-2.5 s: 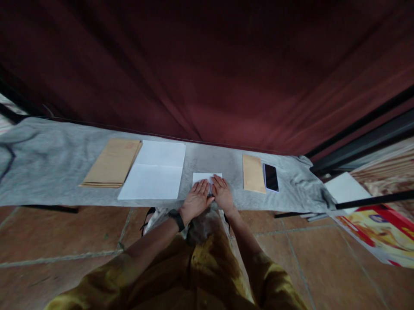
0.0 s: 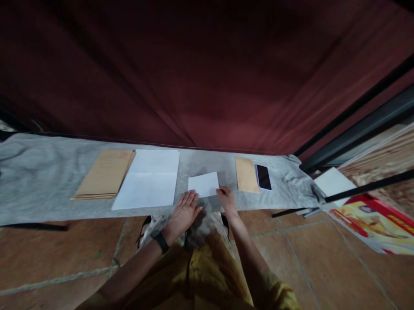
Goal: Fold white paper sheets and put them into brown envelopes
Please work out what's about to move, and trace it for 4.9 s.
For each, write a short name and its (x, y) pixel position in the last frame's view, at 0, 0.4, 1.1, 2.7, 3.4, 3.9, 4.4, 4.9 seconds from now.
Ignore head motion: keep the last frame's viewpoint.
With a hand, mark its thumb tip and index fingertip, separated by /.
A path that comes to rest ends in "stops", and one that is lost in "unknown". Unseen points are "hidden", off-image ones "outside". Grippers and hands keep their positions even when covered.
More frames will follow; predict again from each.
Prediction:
folded white paper sheet: (204, 185) (210, 178) (213, 185) (211, 190) (211, 191) (210, 189) (214, 188) (214, 188)
brown envelope: (105, 173) (105, 173) (105, 173) hidden hidden (127, 176) (154, 178) (164, 178)
left hand: (201, 207)/(199, 194) (206, 186)/(208, 181) (202, 188)/(202, 184) unknown
right hand: (219, 188)/(216, 190) (204, 198)/(202, 193) (223, 190)/(225, 185) (222, 196)/(225, 189) (222, 195)/(224, 188) (221, 188)/(224, 184) (187, 180)/(187, 182) (192, 183)/(191, 187)

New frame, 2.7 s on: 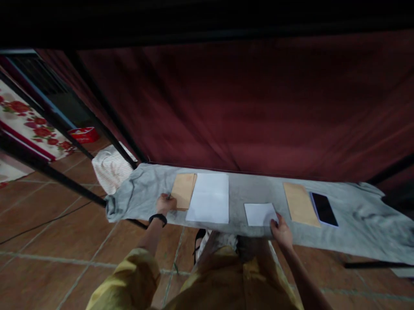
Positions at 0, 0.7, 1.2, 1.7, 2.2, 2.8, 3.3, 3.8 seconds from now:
brown envelope: hidden hidden (202, 194) (221, 198) (227, 199) (229, 208) stops
right hand: (274, 222)/(276, 216) (274, 221)/(275, 214) (273, 214)/(276, 210) (245, 203)/(243, 204) (248, 206)/(246, 209) (247, 211)/(243, 213) (248, 215)/(244, 215) (249, 215)/(247, 216)

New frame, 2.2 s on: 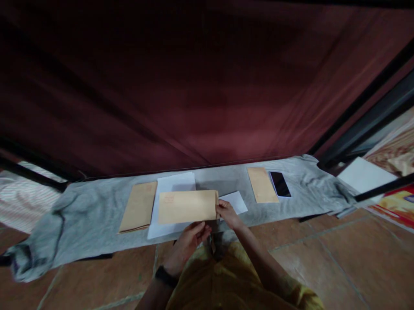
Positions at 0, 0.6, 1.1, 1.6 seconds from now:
brown envelope: (188, 207) (192, 215) (193, 217) (196, 216)
left hand: (206, 225)/(205, 225) (203, 228)/(199, 203) stops

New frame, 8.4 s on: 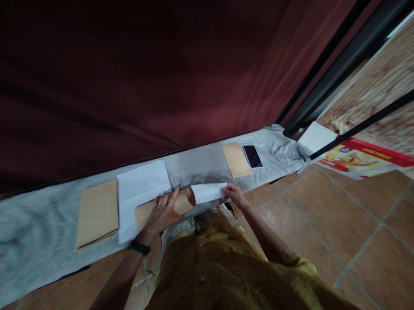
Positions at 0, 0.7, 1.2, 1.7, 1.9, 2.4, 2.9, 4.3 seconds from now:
folded white paper sheet: (209, 192) (205, 194) (201, 196) (196, 196) (198, 193) (202, 191) (204, 193) hidden
brown envelope: (165, 208) (164, 209) (164, 210) (167, 207) (172, 204) (177, 199) (179, 199) (191, 177)
left hand: (181, 213)/(178, 189) (180, 215)/(178, 189) (180, 215)/(178, 191) (182, 213)/(181, 189) (186, 210)/(186, 186) (191, 207)/(189, 183) (192, 207)/(193, 183) (201, 198)/(198, 196)

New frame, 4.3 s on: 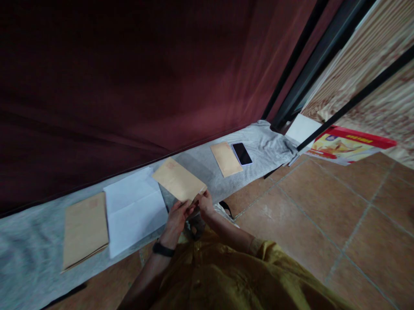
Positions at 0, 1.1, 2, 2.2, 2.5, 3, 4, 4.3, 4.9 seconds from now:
left hand: (192, 202)/(189, 200) (185, 201)/(183, 196) (183, 205)/(179, 197) (183, 200)/(181, 189) (192, 186)/(193, 177) (192, 202)/(191, 191) (185, 208)/(189, 200) (197, 214)/(196, 203) (193, 217)/(194, 203)
right hand: (195, 194)/(197, 190) (200, 188)/(202, 189) (196, 201)/(189, 196) (196, 201)/(189, 195) (195, 202)/(189, 196) (197, 202)/(190, 196) (198, 198)/(194, 199) (197, 198)/(194, 199) (197, 212)/(190, 202)

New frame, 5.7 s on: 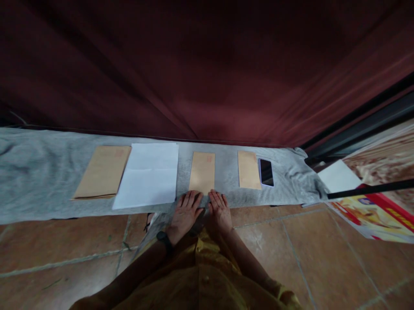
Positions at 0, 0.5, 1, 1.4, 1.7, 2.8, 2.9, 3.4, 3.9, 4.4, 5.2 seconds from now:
left hand: (200, 208)/(202, 195) (194, 210)/(198, 194) (197, 209)/(193, 194) (202, 209)/(205, 195) (200, 209)/(199, 194) (195, 211)/(198, 193) (195, 211)/(197, 193) (197, 207)/(206, 193) (198, 210)/(204, 193) (196, 207)/(199, 193) (195, 192)/(201, 186)
right hand: (210, 205)/(208, 194) (201, 207)/(200, 193) (208, 206)/(207, 193) (208, 205)/(207, 194) (209, 205)/(208, 193) (204, 206)/(204, 193) (204, 206)/(204, 193) (205, 207)/(204, 193) (209, 206)/(209, 193) (212, 202)/(211, 193) unknown

